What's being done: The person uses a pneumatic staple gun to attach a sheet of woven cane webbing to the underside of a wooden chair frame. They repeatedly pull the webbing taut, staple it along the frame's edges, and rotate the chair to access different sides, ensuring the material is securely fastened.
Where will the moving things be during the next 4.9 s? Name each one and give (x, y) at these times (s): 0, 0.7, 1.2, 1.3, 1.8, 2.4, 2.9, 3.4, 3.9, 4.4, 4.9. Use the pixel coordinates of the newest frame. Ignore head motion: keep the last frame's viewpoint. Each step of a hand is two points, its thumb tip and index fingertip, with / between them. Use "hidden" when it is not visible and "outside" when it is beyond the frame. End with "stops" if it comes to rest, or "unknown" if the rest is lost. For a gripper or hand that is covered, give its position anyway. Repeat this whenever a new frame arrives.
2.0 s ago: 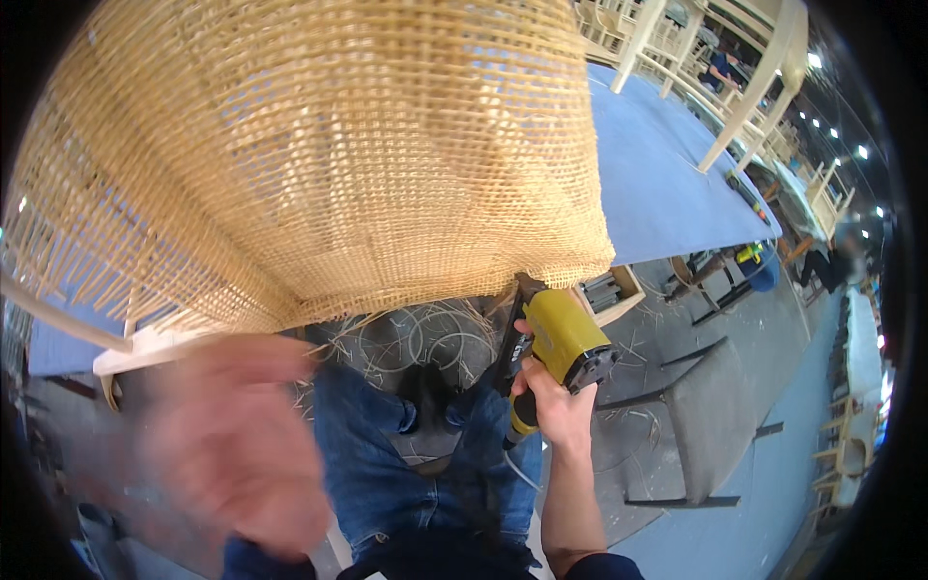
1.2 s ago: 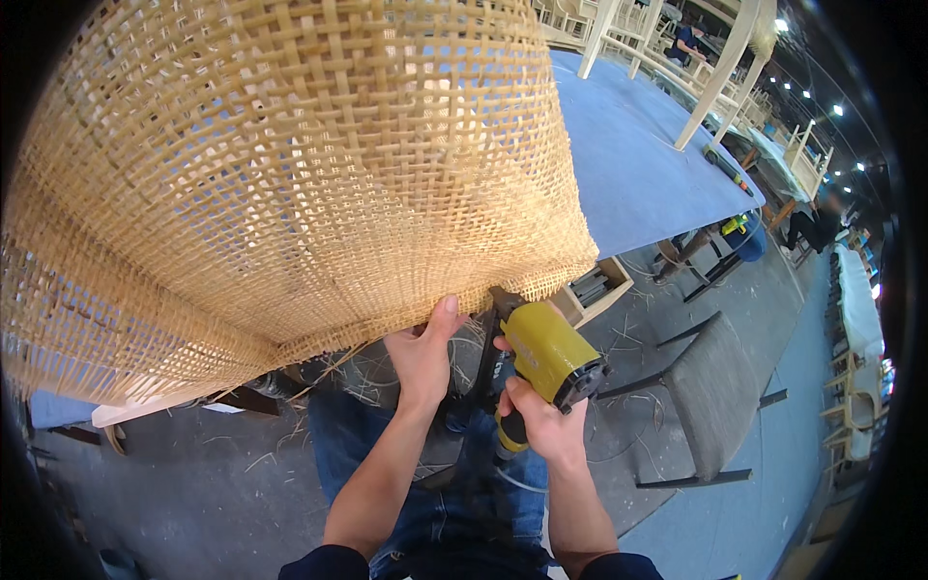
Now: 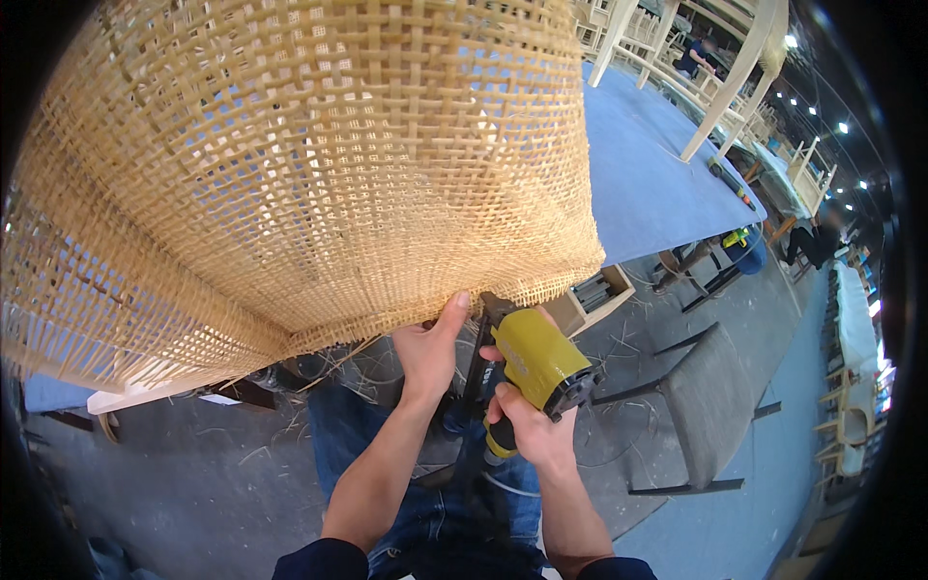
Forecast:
yellow and black pneumatic staple gun: (531, 367) (517, 369) (515, 372) (515, 371) (508, 372) (498, 378) (491, 368) (482, 372) (476, 379) (467, 381) (463, 380)
wooden chair frame with woven cane webbing: (304, 196) (305, 196) (297, 185) (302, 190) (293, 186) (293, 184) (302, 186) (309, 191) (312, 181) stops
left hand: (458, 296)/(442, 279) (460, 291)/(452, 283) (411, 305)/(389, 282) (411, 305)/(389, 282) (411, 300)/(387, 278) (404, 301)/(392, 281) (407, 296)/(390, 279) (409, 299)/(395, 283) (404, 301)/(396, 286) (396, 295)/(401, 289) (383, 299)/(392, 286)
right hand: (499, 389)/(531, 314) (487, 387)/(518, 312) (482, 390)/(518, 312) (483, 388)/(517, 311) (475, 391)/(507, 316) (462, 397)/(500, 316) (458, 389)/(493, 311) (444, 390)/(475, 315) (439, 393)/(473, 316) (432, 404)/(461, 320) (427, 398)/(461, 317)

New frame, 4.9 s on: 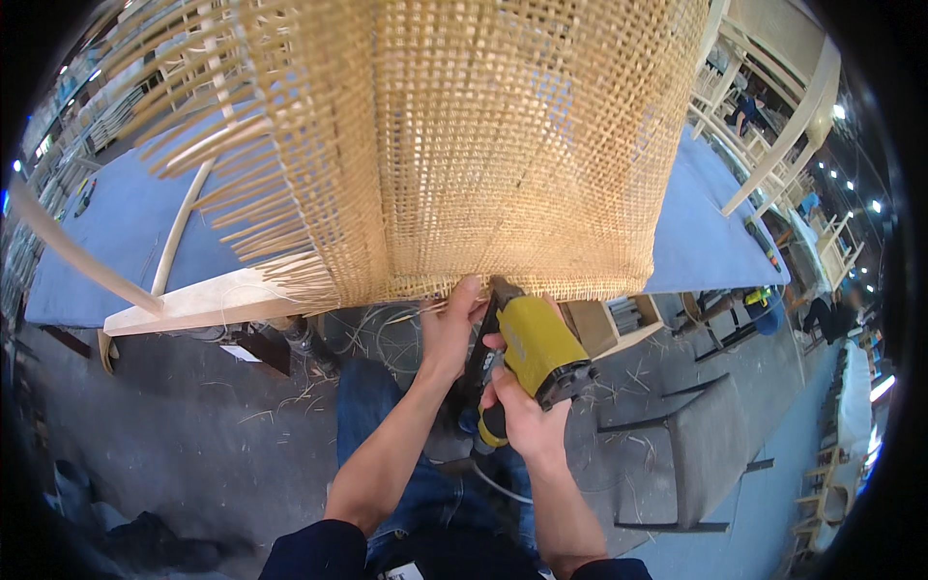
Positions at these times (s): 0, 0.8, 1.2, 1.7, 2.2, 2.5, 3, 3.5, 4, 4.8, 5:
yellow and black pneumatic staple gun: (534, 358) (521, 361) (526, 373) (696, 344) (650, 223) (664, 228) (667, 228) (677, 240) stops
wooden chair frame with woven cane webbing: (418, 152) (411, 169) (410, 154) (427, 120) (381, 57) (368, 75) (374, 76) (392, 80) (419, 77) (393, 45) outside
left hand: (468, 276)/(473, 268) (458, 283)/(470, 272) (456, 275)/(472, 272) (472, 280)/(458, 265) (470, 278)/(462, 264) (466, 284)/(461, 267) (470, 279)/(475, 270) (479, 271)/(476, 260) (480, 280)/(475, 268) (319, 321)/(356, 248) (311, 350)/(337, 252)
right hand: (499, 370)/(543, 302) (484, 377)/(531, 303) (492, 390)/(535, 320) (679, 352)/(699, 316) (655, 247)/(657, 209) (651, 232)/(653, 204) (654, 236)/(655, 219) (719, 204)/(722, 178) unknown

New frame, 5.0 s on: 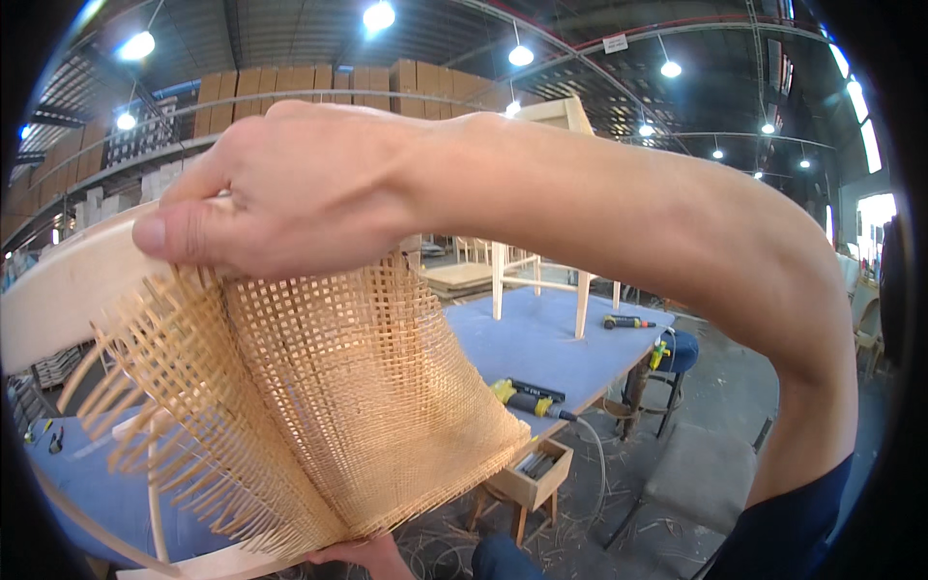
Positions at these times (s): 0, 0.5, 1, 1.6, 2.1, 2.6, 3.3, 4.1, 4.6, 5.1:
wooden chair frame with woven cane webbing: (268, 377) (400, 281) (325, 375) (325, 404) (312, 411) (317, 401) (323, 399) (304, 405) (280, 428) (301, 427)
left hand: (303, 560)/(299, 508) (123, 503)/(131, 453) (122, 360)/(143, 359) (268, 348)/(257, 338) (267, 341)/(251, 331) (229, 490)/(220, 482) (246, 330)/(238, 329) (238, 568)/(250, 549) (263, 563)/(261, 541) (288, 571)/(284, 546)
right hand: (155, 234)/(202, 233) (657, 101)/(556, 73) (494, 366)/(461, 365) (488, 410)/(472, 407) (482, 411)/(471, 408) (484, 401)/(470, 403) (480, 403)/(464, 402) (512, 354)/(526, 335) (322, 181)/(341, 153) unknown

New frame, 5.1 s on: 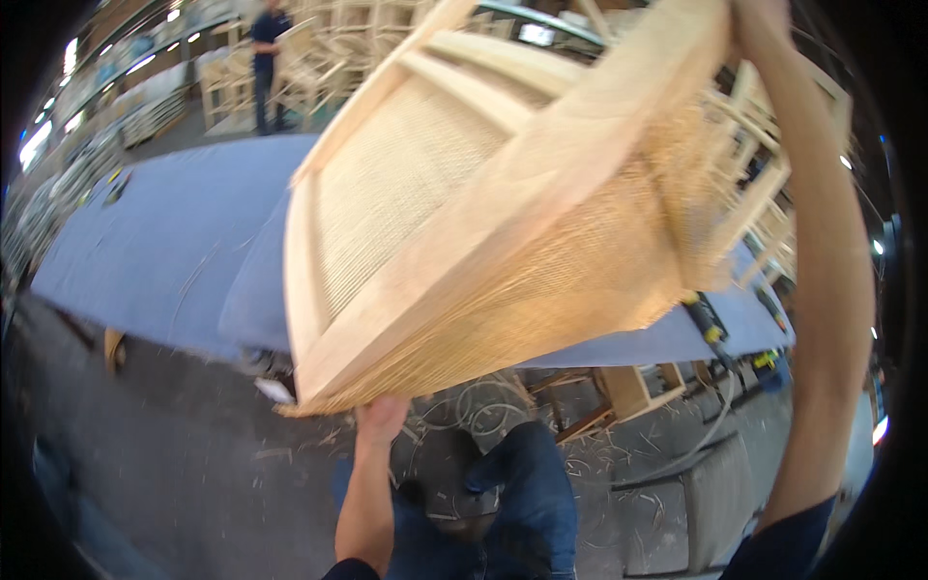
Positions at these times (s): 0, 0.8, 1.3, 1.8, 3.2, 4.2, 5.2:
yellow and black pneumatic staple gun: (705, 318) (705, 318) (705, 318) (705, 318) hidden (656, 453) (478, 453)
wooden chair frame with woven cane webbing: (500, 203) (538, 203) (533, 201) (529, 200) (531, 225) (533, 224) (493, 253)
left hand: (375, 399)/(384, 356) (382, 406)/(391, 346) (411, 396)/(397, 361) (411, 401)/(405, 368) (403, 426)/(400, 398) (408, 405)/(408, 380) (429, 400)/(430, 381)

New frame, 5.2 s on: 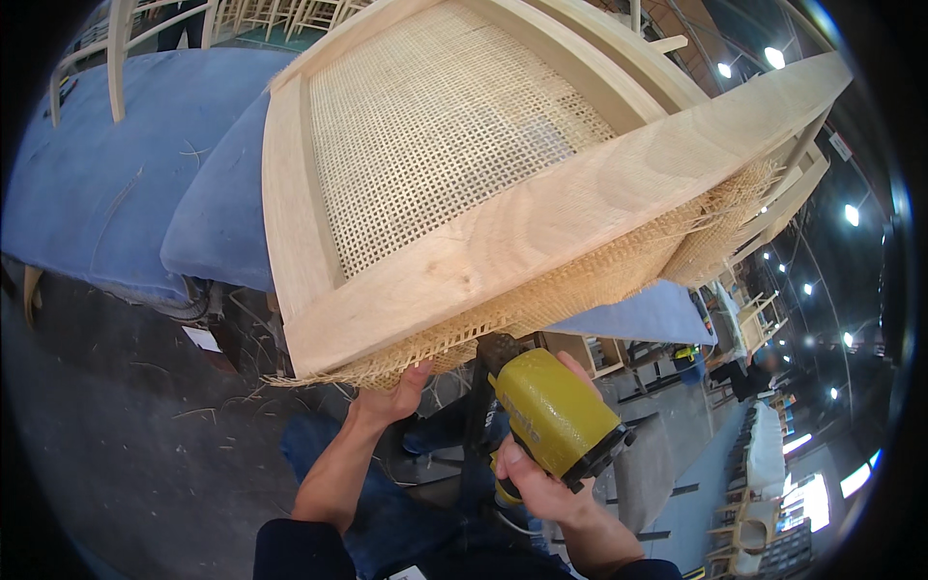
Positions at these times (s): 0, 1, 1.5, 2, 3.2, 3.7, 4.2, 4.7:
yellow and black pneumatic staple gun: (544, 418) (551, 443) (499, 445) (573, 425) (547, 422) (529, 388) (542, 423) (516, 416)
wooden chair frame with woven cane webbing: (522, 203) (530, 162) (523, 157) (535, 149) (512, 188) (509, 193) (529, 154) (520, 142)
left hand: (426, 358)/(429, 335) (379, 332)/(365, 296) (335, 336)/(334, 301) (459, 296)/(442, 256) (476, 344)/(469, 324) (466, 330)/(459, 315) (381, 280)/(350, 237) (453, 327)/(434, 285)
right hand: (503, 454)/(539, 368) (551, 493)/(603, 400) (532, 480)/(554, 406) (576, 448)/(598, 375) (530, 431)/(582, 342) (526, 407)/(573, 325) (574, 449)/(603, 380) (552, 439)/(573, 371)

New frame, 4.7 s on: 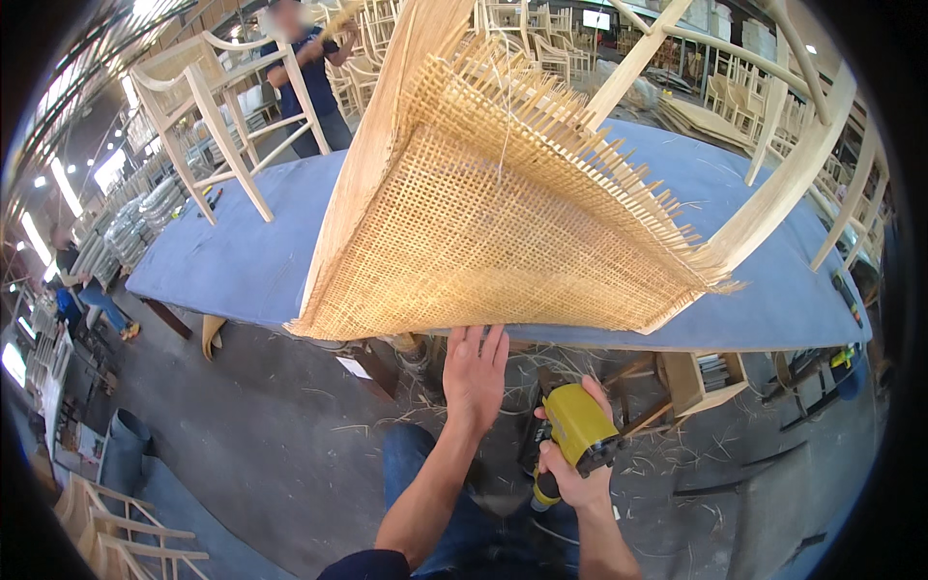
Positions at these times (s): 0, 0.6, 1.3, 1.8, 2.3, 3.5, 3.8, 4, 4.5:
yellow and black pneumatic staple gun: (573, 432) (557, 394) (536, 387) (527, 370) (583, 428) (602, 404) (592, 399) (592, 397) (583, 413)
wooden chair frame with woven cane webbing: (500, 181) (492, 190) (495, 206) (495, 214) (509, 187) (513, 217) (511, 217) (510, 219) (519, 216)
left hand: (458, 338)/(468, 311) (492, 322)/(477, 294) (497, 327)/(497, 307) (500, 315)/(495, 300) (461, 311)/(448, 280) (540, 325)/(521, 296) (542, 326)/(524, 306) (543, 323)/(529, 303) (536, 309)/(519, 285)
right hand: (546, 445)/(584, 380) (517, 417)/(568, 340) (496, 404)/(549, 334) (501, 383)/(543, 309) (546, 442)/(602, 370) (565, 416)/(625, 348) (556, 411)/(603, 346) (553, 409)/(612, 342) (550, 423)/(609, 356)

